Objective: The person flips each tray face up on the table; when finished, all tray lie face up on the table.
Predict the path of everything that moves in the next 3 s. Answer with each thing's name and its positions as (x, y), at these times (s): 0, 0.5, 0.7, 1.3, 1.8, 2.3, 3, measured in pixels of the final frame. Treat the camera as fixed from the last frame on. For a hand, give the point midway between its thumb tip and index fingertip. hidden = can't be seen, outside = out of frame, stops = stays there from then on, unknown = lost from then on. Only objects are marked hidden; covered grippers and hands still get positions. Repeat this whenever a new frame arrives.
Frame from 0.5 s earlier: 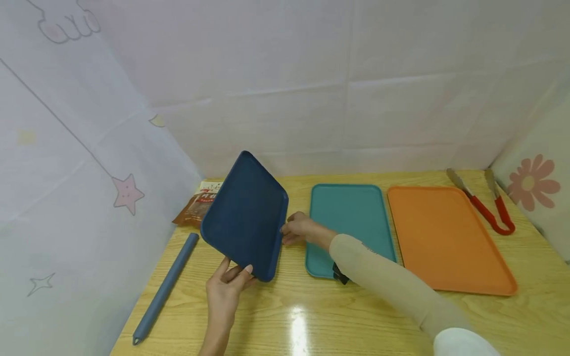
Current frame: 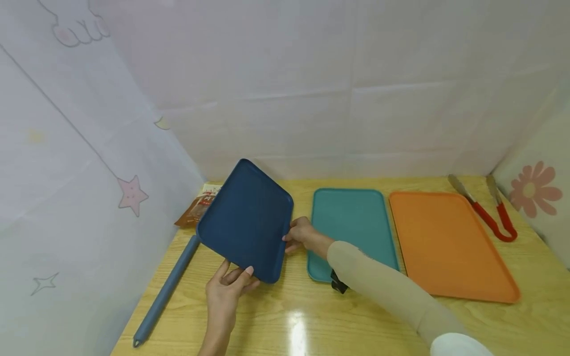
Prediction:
dark blue tray: (248, 221) (254, 221) (256, 226) (264, 233) stops
left hand: (237, 258) (204, 239) (203, 230) (215, 214) (219, 220) (219, 221) (224, 221)
right hand: (279, 232) (289, 224) (291, 227) (298, 228) (296, 224) (294, 221) (295, 218)

